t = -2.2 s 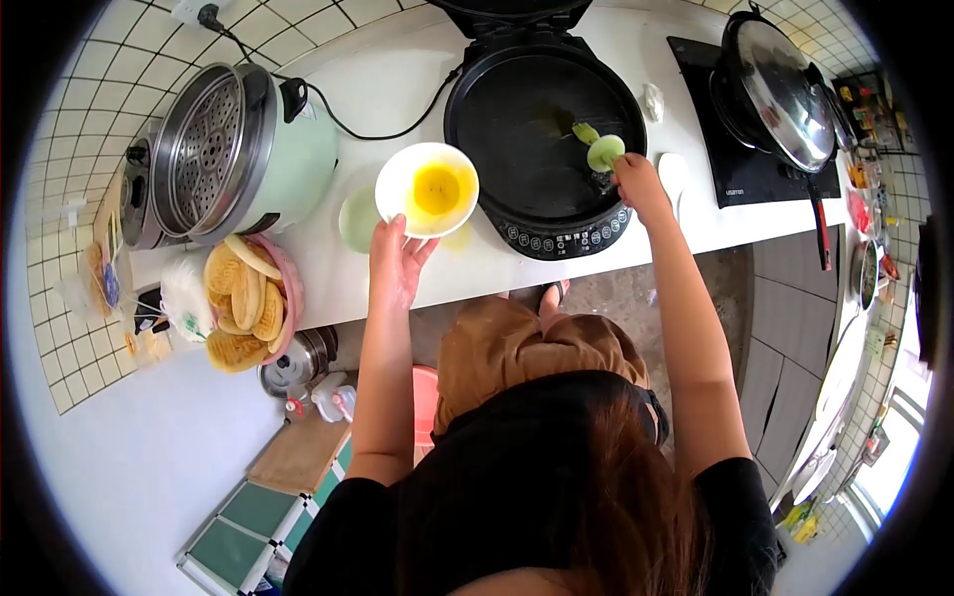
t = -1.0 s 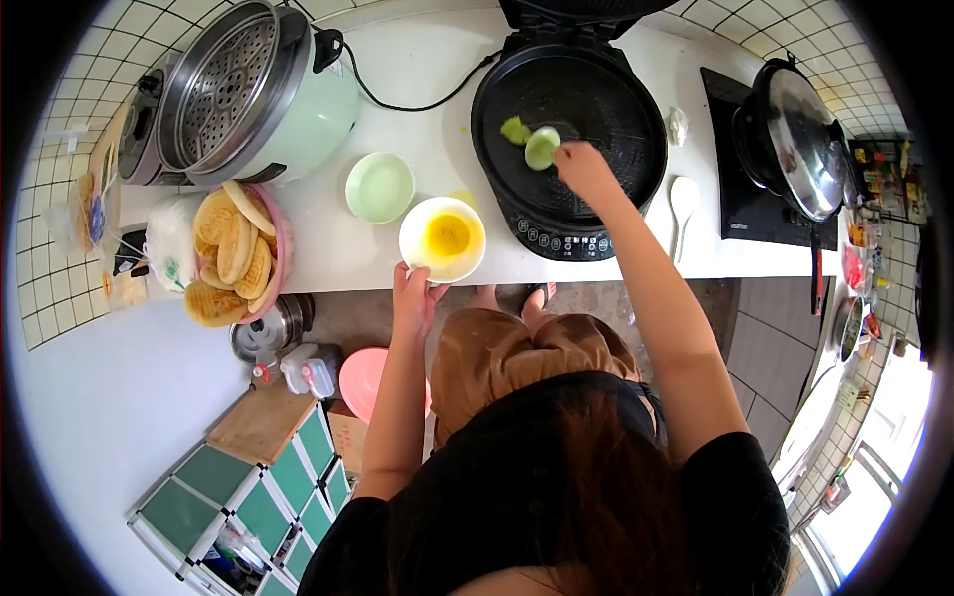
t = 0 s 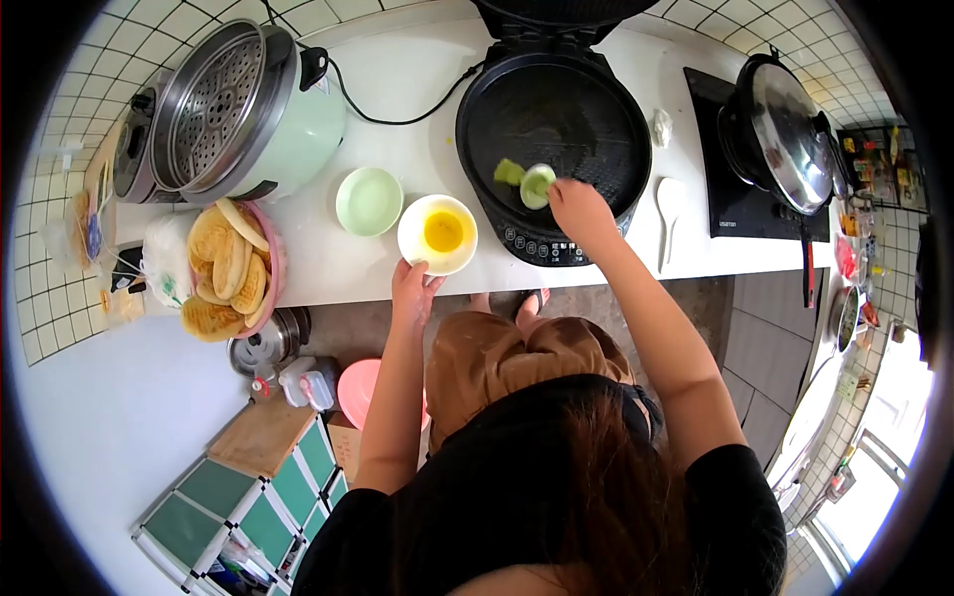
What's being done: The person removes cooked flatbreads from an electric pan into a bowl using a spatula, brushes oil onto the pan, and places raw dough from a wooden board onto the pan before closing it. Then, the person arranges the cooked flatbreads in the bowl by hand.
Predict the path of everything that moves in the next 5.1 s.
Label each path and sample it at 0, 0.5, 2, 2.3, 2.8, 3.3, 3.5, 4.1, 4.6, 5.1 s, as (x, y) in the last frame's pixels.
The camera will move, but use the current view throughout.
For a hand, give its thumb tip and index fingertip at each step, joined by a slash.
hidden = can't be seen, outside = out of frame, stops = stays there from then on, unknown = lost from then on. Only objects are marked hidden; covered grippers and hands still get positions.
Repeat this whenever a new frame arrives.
green oil brush: (535, 185) (626, 149) (610, 212) (552, 153) (582, 214) (579, 113) (524, 149) (544, 139) (631, 178) (592, 166)
left hand: (424, 262)/(421, 249) (422, 245)/(415, 231) (390, 291)/(391, 275) (402, 278)/(406, 262) (397, 282)/(399, 267) (386, 294)/(388, 278) unknown
right hand: (553, 187)/(557, 199) (639, 155)/(639, 164) (625, 218)/(625, 227) (565, 160)/(570, 175) (596, 218)/(602, 230) (591, 120)/(593, 127) (538, 151)/(546, 160) (558, 141)/(564, 153) (644, 182)/(647, 197) (607, 172)/(609, 182)

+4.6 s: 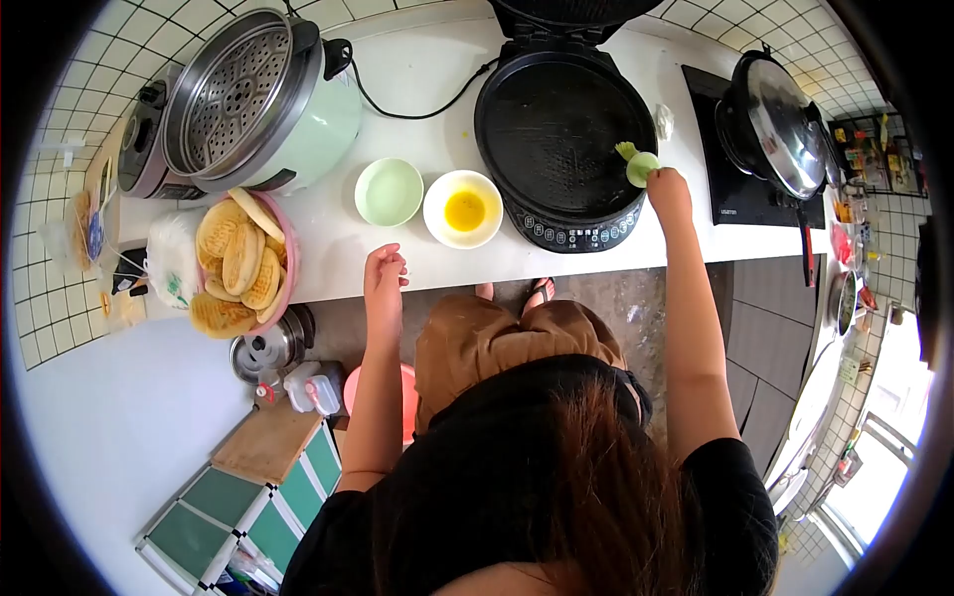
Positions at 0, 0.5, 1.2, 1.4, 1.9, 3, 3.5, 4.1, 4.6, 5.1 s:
green oil brush: (641, 167) (620, 160) (673, 226) (657, 224) (564, 193) (461, 228) (456, 214) (534, 160) (543, 165) (532, 171)
left hand: (396, 263)/(397, 248) (412, 254)/(414, 238) (423, 248)/(427, 233) (412, 255)/(416, 240) (393, 260)/(398, 247) (388, 258)/(393, 247) (389, 255)/(395, 244) (385, 267)/(390, 255) stops
right hand: (653, 170)/(656, 184) (619, 161)/(621, 171) (671, 229)/(669, 238) (661, 226)/(659, 234) (586, 194)/(590, 205) (499, 228)/(509, 241) (512, 217)/(513, 224) (576, 158)/(576, 170) (583, 164)/(586, 176) (583, 169)/(586, 181)

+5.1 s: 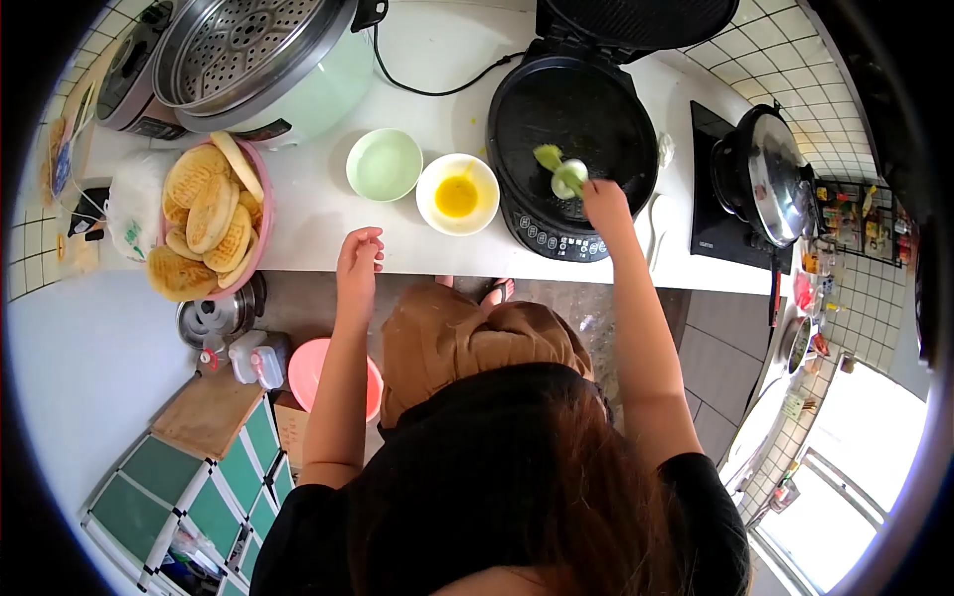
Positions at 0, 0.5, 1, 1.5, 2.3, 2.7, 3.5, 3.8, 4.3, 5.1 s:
green oil brush: (568, 177) (608, 214) (638, 181) outside (555, 154) (478, 219) (507, 228) stops
left hand: (373, 246)/(380, 234) (381, 240)/(388, 228) (392, 238)/(398, 227) (376, 249)/(381, 236) (375, 252)/(379, 239) (391, 233)/(399, 224) (707, 427)/(707, 421) (729, 398)/(719, 408) (699, 388)/(693, 383) (725, 431)/(720, 426)
right hand: (590, 181)/(589, 192) (629, 215)/(627, 231) (654, 180)/(657, 195) (723, 13)/(707, 26) (585, 160)/(575, 166) (492, 225)/(497, 235) (688, 498)/(691, 482) (620, 530)/(624, 521) (659, 489)/(655, 483) (733, 462)/(734, 455)

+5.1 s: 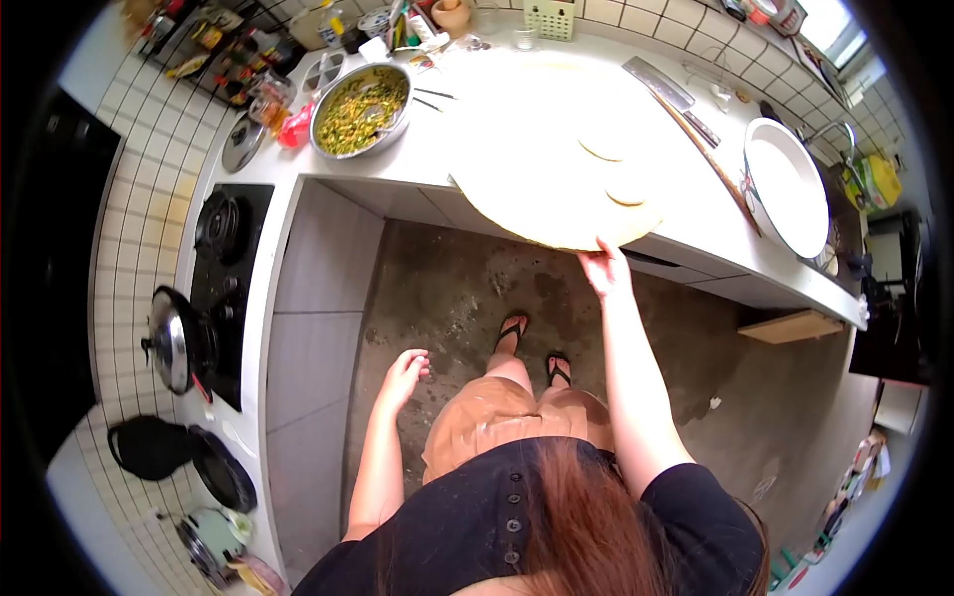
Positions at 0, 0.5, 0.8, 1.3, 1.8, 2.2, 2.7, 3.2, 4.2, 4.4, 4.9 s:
round bamboo board: (559, 153) (538, 288) (351, 500) outside outside (244, 591) (237, 587) (237, 584) (235, 574) (233, 577) (240, 584)
small raw dough round: (626, 189) (655, 256) (426, 427) (313, 594) (274, 576) (236, 543) (232, 533) (235, 533) (208, 462) (205, 474) (205, 474)
large raw dough round: (607, 137) (582, 175) (337, 385) outside outside (230, 567) (225, 556) (228, 551) stops
left hand: (423, 357)/(426, 353) (434, 464)/(451, 428) (390, 570)/(381, 543) outside outside outside outside stops
right hand: (600, 236)/(594, 223) (654, 378)/(641, 345) (500, 506)/(478, 477) outside (375, 455)/(369, 442) (215, 535)/(209, 530) (232, 543)/(224, 527) (229, 542)/(228, 531) (198, 462)/(194, 454) (194, 505)/(191, 501) (226, 550)/(223, 540)

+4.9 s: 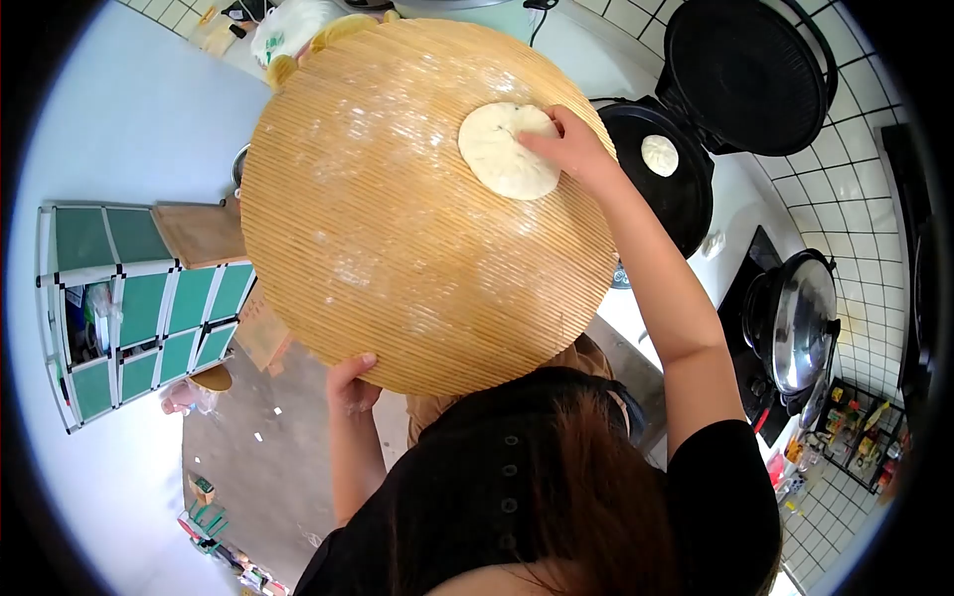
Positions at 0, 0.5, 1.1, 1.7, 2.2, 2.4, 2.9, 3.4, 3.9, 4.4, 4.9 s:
round bamboo board: (428, 206) (422, 201) (349, 201) (338, 206) (307, 233) (309, 240) (314, 234) (315, 237) (313, 239) (318, 231) (317, 229)
large raw dough round: (508, 149) (512, 143) (673, 186) (628, 208) (628, 208) (628, 208) (621, 211) (620, 212) (633, 203) stops
left hand: (368, 358)/(366, 313) (365, 352)/(364, 308) (299, 364)/(292, 325) (278, 388)/(269, 346) (273, 400)/(261, 367) (274, 400)/(263, 368) (272, 397)/(262, 364) (272, 399)/(260, 366) (270, 397)/(256, 366) stops
right hand: (521, 139)/(537, 119) (533, 142)/(541, 116) (677, 177)/(680, 155) (782, 126)/(786, 111) (699, 110)/(696, 102) (649, 193)/(654, 182) (637, 209)/(645, 185) (639, 203)/(646, 194) (654, 191)/(658, 180) (648, 211)/(644, 191) (641, 209)/(640, 186)

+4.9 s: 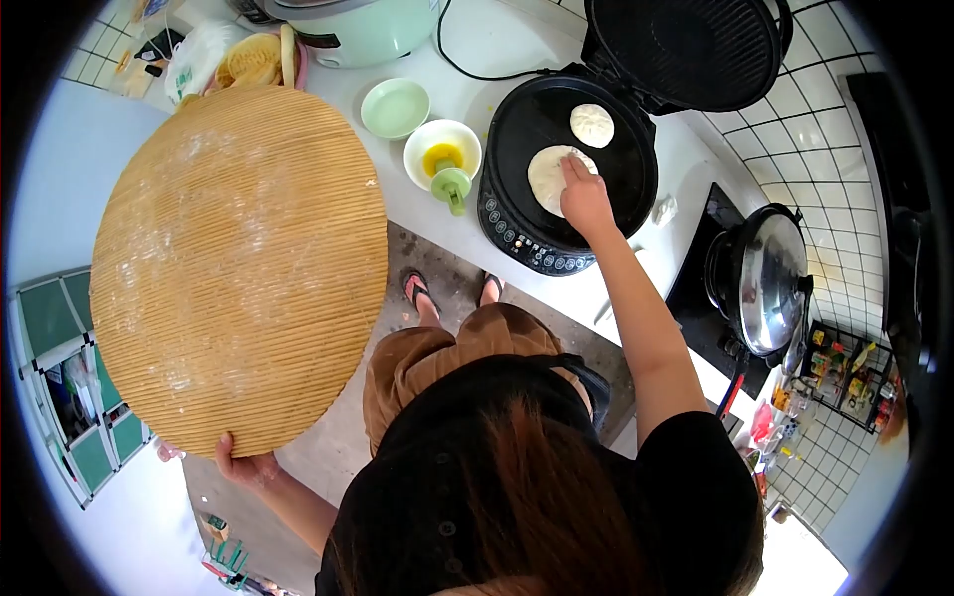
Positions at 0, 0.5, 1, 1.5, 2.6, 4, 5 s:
round bamboo board: (238, 270) (235, 272) (221, 273) (232, 278) (204, 344) (294, 587) (197, 512)
electric pan lid: (684, 43) (684, 43) (684, 43) (685, 31) (553, 176) (223, 577) hidden
left hand: (223, 437)/(210, 408) (222, 438)/(208, 409) (219, 438)/(207, 410) (228, 441)/(216, 411) (229, 466)/(214, 440) outside (231, 539)/(232, 526)
right hand: (573, 185)/(569, 160) (604, 158)/(600, 137) outside outside (543, 276)/(545, 252) (269, 545)/(272, 540) (180, 502)/(182, 498)

